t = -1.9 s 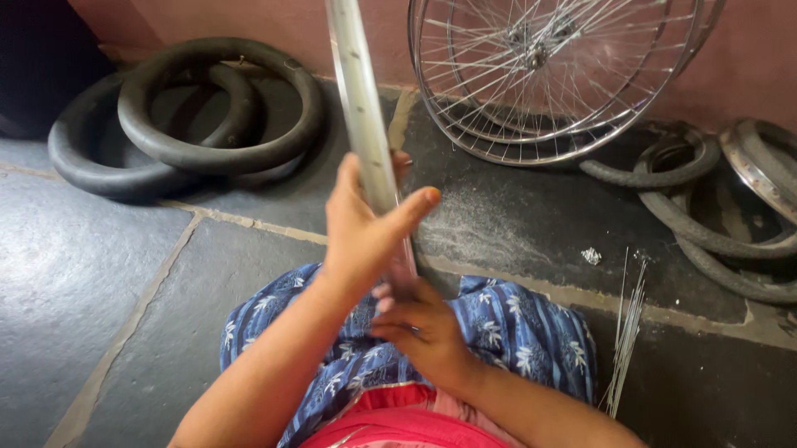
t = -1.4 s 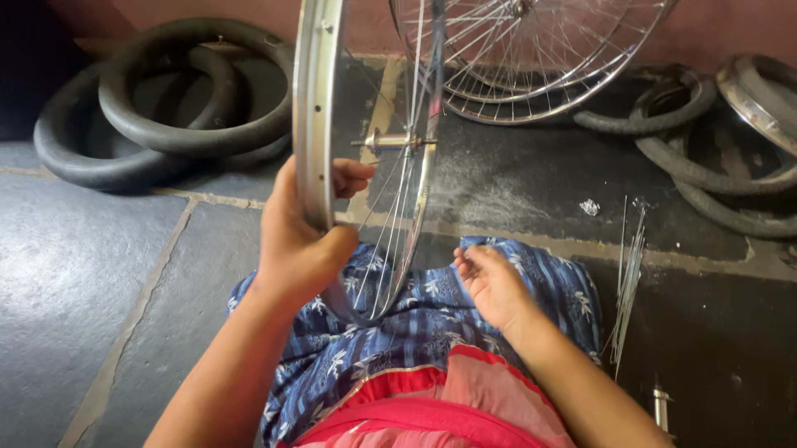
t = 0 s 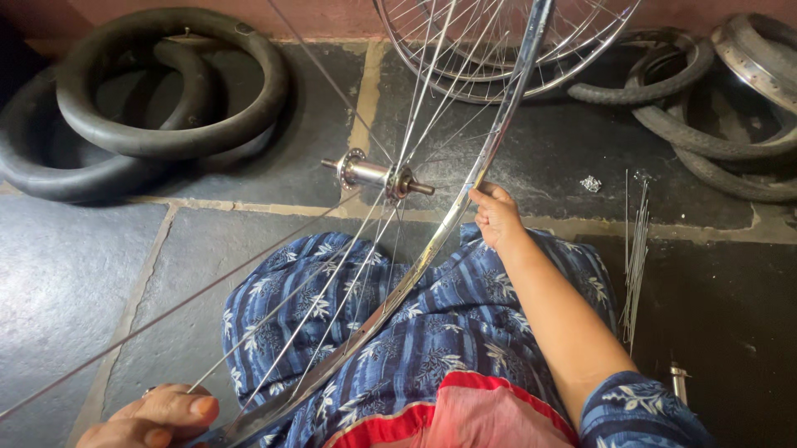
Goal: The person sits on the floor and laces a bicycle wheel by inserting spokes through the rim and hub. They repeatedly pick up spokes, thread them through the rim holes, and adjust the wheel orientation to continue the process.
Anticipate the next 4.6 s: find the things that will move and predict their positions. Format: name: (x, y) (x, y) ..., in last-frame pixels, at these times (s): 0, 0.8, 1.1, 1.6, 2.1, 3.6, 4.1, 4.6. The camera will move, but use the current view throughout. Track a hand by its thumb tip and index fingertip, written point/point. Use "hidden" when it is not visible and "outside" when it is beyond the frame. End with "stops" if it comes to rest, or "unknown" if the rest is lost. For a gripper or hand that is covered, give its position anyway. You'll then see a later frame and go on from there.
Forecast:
partly laced silver bicycle wheel: (374, 175) (378, 182) (380, 186) (382, 185) (385, 186) (341, 126) (344, 128) (393, 111)
left hand: (147, 439)/(162, 436) (188, 412)/(202, 402) (208, 401)/(218, 394) (222, 391)/(226, 387) (226, 385)/(225, 384) (313, 222)/(320, 165) (332, 186)/(336, 147) (438, 150)/(418, 128)
right hand: (472, 192)/(477, 184) (494, 140)/(500, 133) (505, 125)/(513, 103) (518, 89)/(527, 74) (519, 94)/(526, 78) (453, 214)/(449, 209) (454, 228)/(450, 224) (435, 296)/(437, 284)

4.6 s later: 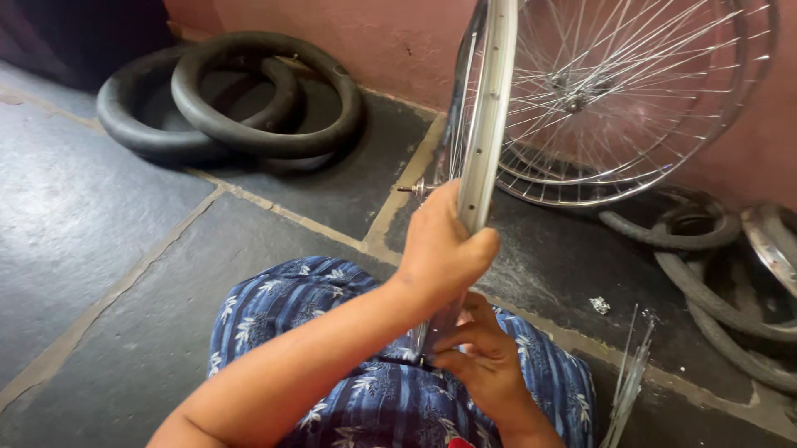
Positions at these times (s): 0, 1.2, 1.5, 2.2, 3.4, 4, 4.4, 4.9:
partly laced silver bicycle wheel: (458, 180) (469, 190) (461, 191) (453, 189) (483, 189) (482, 188) (485, 187) (478, 186)
small silver spoke nipple: hidden (430, 374) (524, 343) hidden hidden (545, 255) hidden hidden
left hand: (488, 227)/(476, 202) (480, 252)/(489, 258) (490, 253)/(494, 258) (486, 249)/(490, 247) (515, 250)/(526, 250) (512, 248)/(523, 249) (517, 253)/(529, 251) (511, 250)/(523, 249)
right hand: (437, 361)/(443, 350) (428, 390)/(434, 377) (538, 341)/(536, 336) (484, 271)/(488, 258) (533, 260)/(529, 244) (550, 257)/(555, 250) (536, 256)/(538, 243) (528, 252)/(529, 245)

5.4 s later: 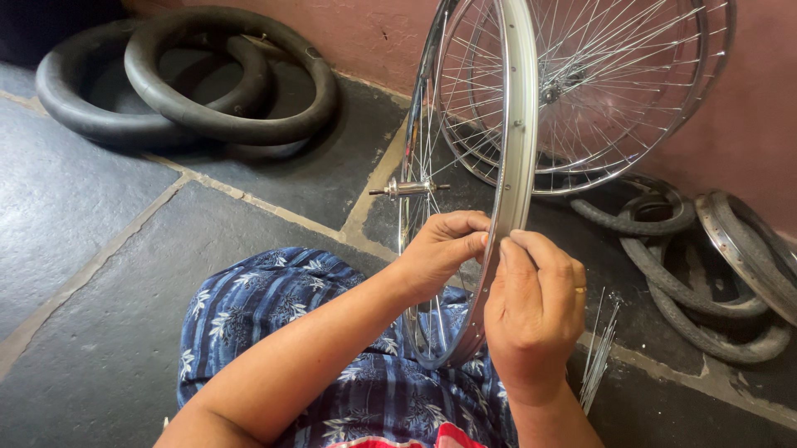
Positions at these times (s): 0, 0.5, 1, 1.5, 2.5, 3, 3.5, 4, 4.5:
left hand: (490, 239)/(500, 239) (487, 236)/(495, 239) (491, 243)/(501, 244) (495, 243)/(506, 241) (487, 243)/(499, 241) (480, 239)/(498, 239) (477, 244)/(493, 245) (470, 246)/(481, 243) (468, 241)/(480, 243)
right hand: (508, 247)/(507, 239) (504, 246)/(506, 238) (530, 252)/(539, 247) (512, 249)/(517, 242) (503, 255)/(503, 241) (498, 267)/(495, 242) (486, 307)/(510, 275) (461, 351)/(484, 323) (455, 348)/(479, 321)

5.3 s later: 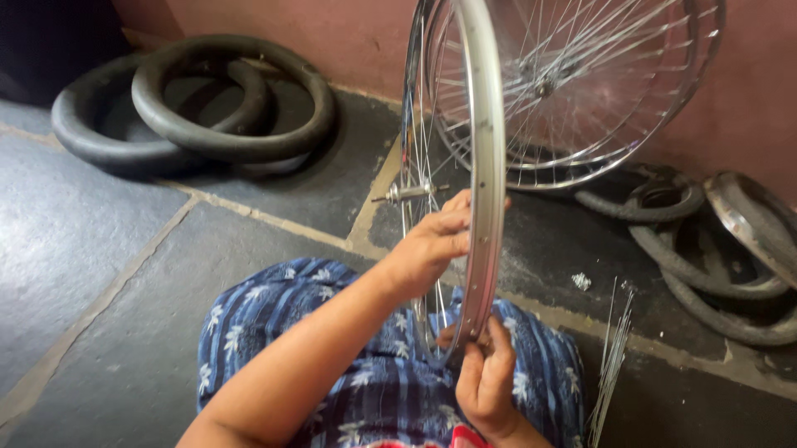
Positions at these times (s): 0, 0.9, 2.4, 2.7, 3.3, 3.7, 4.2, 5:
partly laced silver bicycle wheel: (448, 184) (463, 191) (432, 167) (430, 166) (431, 153) (425, 160) (433, 165) (426, 178)
left hand: (477, 243)/(496, 231) (477, 295)/(476, 229) (328, 178)/(368, 110) (328, 175)/(368, 107) (348, 155)/(380, 90) (345, 224)/(369, 149) (358, 264)/(369, 203) (396, 233)/(414, 193)
right hand: (470, 346)/(488, 313) (486, 332)/(486, 321) (440, 257)/(438, 237) (455, 272)/(451, 258) (411, 227)/(400, 210) (417, 170)/(405, 142) (418, 167)/(422, 162) (415, 202)/(406, 192)

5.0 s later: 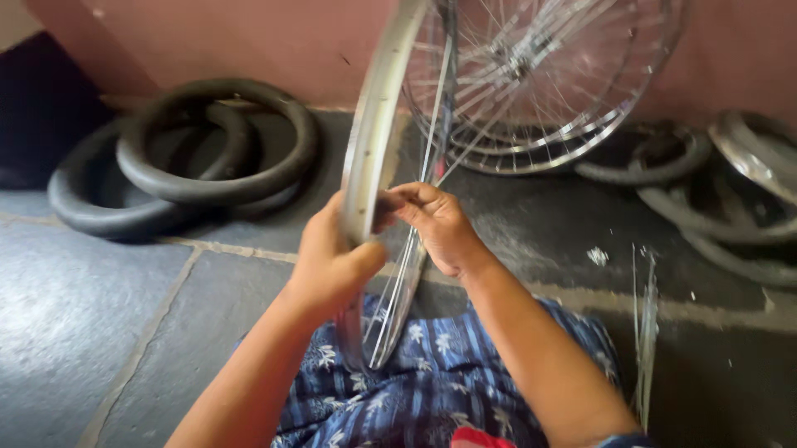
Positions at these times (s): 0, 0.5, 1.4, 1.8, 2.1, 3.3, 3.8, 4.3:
partly laced silver bicycle wheel: (396, 180) (380, 196) (372, 209) (411, 198) (430, 188) (384, 208) (410, 197) (448, 197)
small silver spoke nipple: hidden hidden hidden hidden hidden (448, 363) (442, 339) (457, 342)
left hand: (376, 245)/(388, 198) (322, 309)/(338, 239) (302, 345)/(321, 248) (414, 289)/(414, 225) (478, 264)/(466, 219) (502, 248)/(502, 245) (475, 239)/(482, 231) (485, 246)/(486, 258)
right hand: (396, 206)/(385, 197) (557, 276)/(561, 265) (596, 291)/(595, 288) (520, 312)/(513, 310) (452, 348)/(451, 339) (464, 370)/(462, 359) (448, 344)/(450, 331) (464, 350)/(464, 340)

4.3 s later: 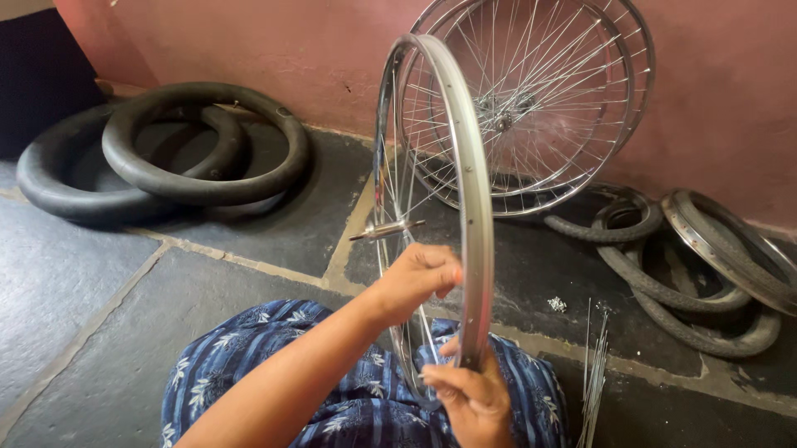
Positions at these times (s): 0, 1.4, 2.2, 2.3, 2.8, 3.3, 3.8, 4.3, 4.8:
small silver spoke nipple: (420, 376) (521, 329) hidden hidden hidden hidden hidden hidden hidden
left hand: (461, 277)/(459, 290) (465, 280)/(469, 280) (471, 271)/(478, 272) (468, 270)/(477, 271) (467, 271)/(477, 271) (467, 269)/(475, 265) stops
right hand: (425, 385)/(426, 374) (522, 332)/(524, 323) (482, 274)/(486, 269) (482, 273)/(486, 268) (479, 272)/(482, 268) (483, 267)/(487, 261) stops

